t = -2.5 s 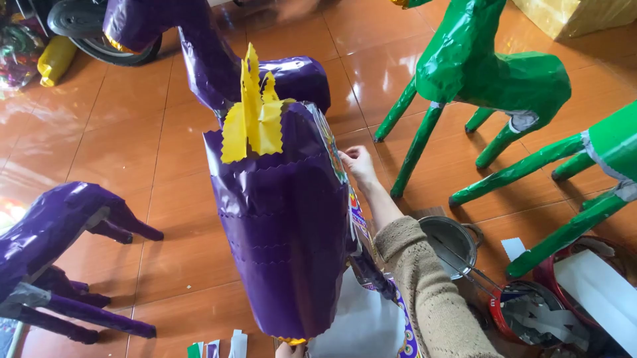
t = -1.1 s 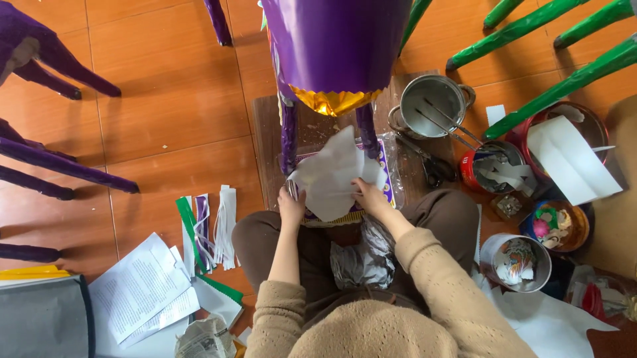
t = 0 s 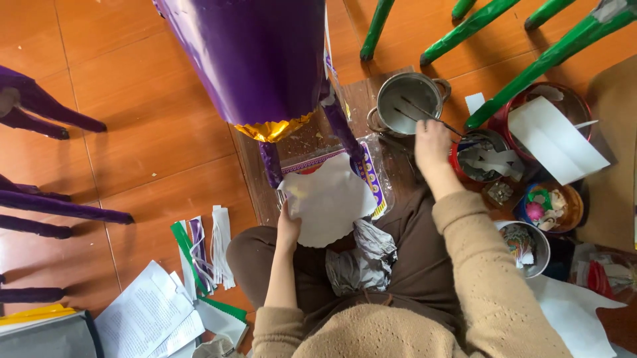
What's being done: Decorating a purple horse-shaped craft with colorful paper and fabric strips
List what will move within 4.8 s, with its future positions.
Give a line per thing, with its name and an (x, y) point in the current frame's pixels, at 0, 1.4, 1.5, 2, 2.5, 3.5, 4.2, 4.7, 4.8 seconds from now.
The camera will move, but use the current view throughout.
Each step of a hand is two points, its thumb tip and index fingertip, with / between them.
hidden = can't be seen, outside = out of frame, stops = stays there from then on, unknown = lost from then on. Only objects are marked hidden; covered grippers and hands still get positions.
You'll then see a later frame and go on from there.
yellow and purple patterned paper cutout with white back: (326, 201) (320, 203) (321, 203) (322, 199) (322, 200) (310, 189) (305, 192) (313, 194) (315, 197)
thin glue stick: (413, 120) (360, 188) (358, 185) (363, 185) (350, 173) (286, 214) (298, 220) (330, 243) (359, 226)
left hand: (302, 225)/(289, 200) (296, 227)/(279, 204) (297, 227)/(279, 204) (296, 228)/(284, 207) (298, 228)/(288, 209) (291, 224)/(278, 213) (285, 221)/(279, 210) (288, 220)/(276, 208) (290, 225)/(281, 210)
right hand: (419, 130)/(418, 132) (384, 206)/(376, 202) (377, 202)/(369, 194) (369, 194)/(364, 187) (366, 192)/(355, 181) (295, 229)/(296, 221) (322, 227)/(313, 225) (356, 251)/(348, 248) (375, 236)/(366, 228)

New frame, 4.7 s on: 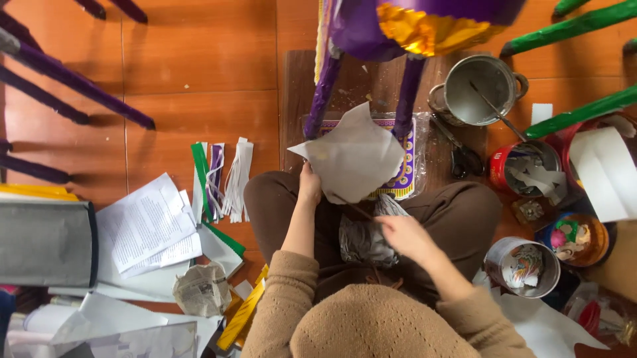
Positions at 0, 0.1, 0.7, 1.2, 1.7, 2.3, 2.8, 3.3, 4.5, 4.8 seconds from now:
yellow and purple patterned paper cutout with white back: (351, 156) (353, 159) (354, 165) (356, 166) (372, 163) (351, 154) (389, 199) (388, 115) (416, 76) (432, 55)
thin glue stick: (358, 209) (393, 201) (394, 145) (486, 141) (485, 118) stops
left hand: (320, 174)/(310, 159) (320, 180)/(314, 162) (317, 189)/(314, 166) (319, 188)/(317, 164) (354, 171)/(350, 149) (337, 157)/(340, 145) (324, 116)/(325, 114) (306, 56)/(312, 62) outside/(312, 8) outside/(317, 11)
right hand: (384, 224)/(375, 219) (408, 215)/(399, 205) (421, 158)/(411, 156) (501, 155)/(497, 150) (390, 144)/(389, 140) (370, 184)/(365, 175) (446, 189)/(442, 180) (482, 59)/(474, 68) outside outside

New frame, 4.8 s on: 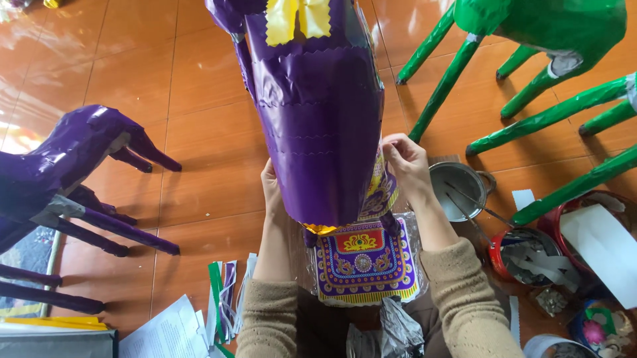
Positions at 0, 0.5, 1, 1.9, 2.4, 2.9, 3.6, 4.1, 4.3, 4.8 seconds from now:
purple paper horse with gold muzzle: (318, 139) (318, 139) (318, 139) (327, 134) (323, 134) (341, 127) (345, 129) (344, 129) (344, 129) (333, 122)
yellow and purple patterned paper cutout with white back: (378, 194) (380, 195) (372, 197) (358, 199) (355, 209) (332, 194) (340, 189) (349, 197) stops
left hand: (281, 169)/(287, 175) (263, 181)/(266, 181) (285, 157)/(282, 152) (294, 202)/(296, 190) (285, 200)/(291, 184) (288, 190)/(294, 188) (293, 203)/(295, 183) (294, 216)/(292, 208) (299, 232)/(296, 218) (321, 245)/(308, 220)
right hand: (381, 143)/(379, 145) (374, 139)/(373, 142) (363, 136)/(367, 135) (404, 169)/(394, 158) (386, 221)/(391, 204) (381, 266)/(382, 256) (292, 229)/(285, 199) (360, 272)/(353, 274) (391, 245)/(393, 249) (384, 241)/(393, 209)

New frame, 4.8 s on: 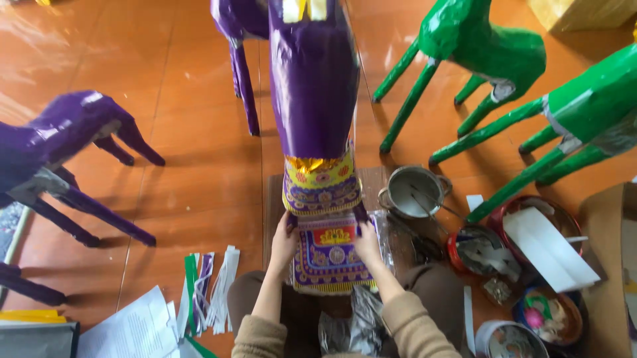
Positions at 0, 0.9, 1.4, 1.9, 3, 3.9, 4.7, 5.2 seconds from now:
left hand: (300, 227)/(289, 206) (298, 232)/(280, 217) (288, 253)/(282, 242) (287, 256)/(287, 248) (302, 192)/(305, 168) (299, 194)/(309, 167) (306, 195)/(313, 167) (331, 199)/(328, 163)
right hand: (356, 231)/(364, 202) (373, 189)/(374, 183) (365, 186)/(366, 182) (368, 197)/(365, 195) (314, 172)/(310, 182) (312, 171)/(319, 189) (316, 169)/(324, 197) (332, 169)/(335, 179)

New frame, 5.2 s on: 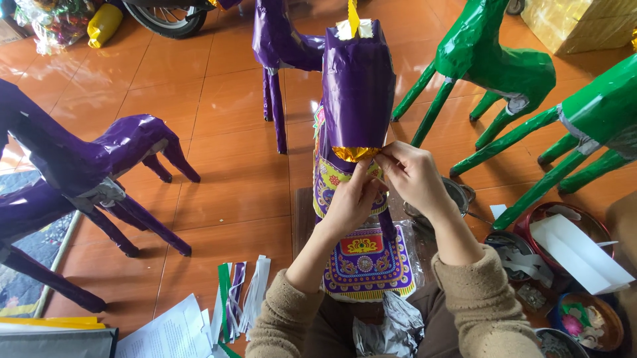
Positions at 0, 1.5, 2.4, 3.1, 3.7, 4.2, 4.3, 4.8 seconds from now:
left hand: (376, 181)/(373, 149) (336, 154)/(335, 158) (348, 176)/(348, 162) (351, 190)/(355, 163) (355, 195)/(353, 165) (356, 198)/(351, 167) (356, 197)/(353, 167) (354, 197)/(352, 162)
right hand: (377, 153)/(379, 162) (346, 163)/(342, 167) (357, 186)/(349, 159) (362, 169)/(355, 147) (349, 175)/(344, 139) (346, 172)/(339, 144) (346, 173)/(342, 143) (352, 167)/(344, 144)

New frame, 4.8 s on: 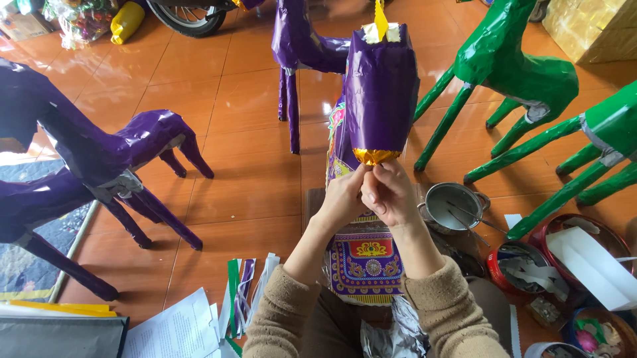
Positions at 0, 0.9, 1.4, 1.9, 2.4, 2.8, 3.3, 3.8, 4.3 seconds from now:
left hand: (372, 198)/(372, 162) (368, 195)/(376, 164) (368, 194)/(374, 163) (370, 179)/(377, 162) (358, 180)/(369, 156) (362, 177)/(366, 160) (373, 177)/(376, 167) (372, 185)/(373, 159) (388, 182)/(395, 166)
right hand: (374, 167)/(366, 144) (376, 168)/(370, 150) (376, 165)/(372, 151) (394, 184)/(389, 164) (385, 147)/(420, 109) (385, 155)/(416, 120) (381, 164)/(416, 121) (381, 170)/(421, 127) (396, 161)/(430, 121)

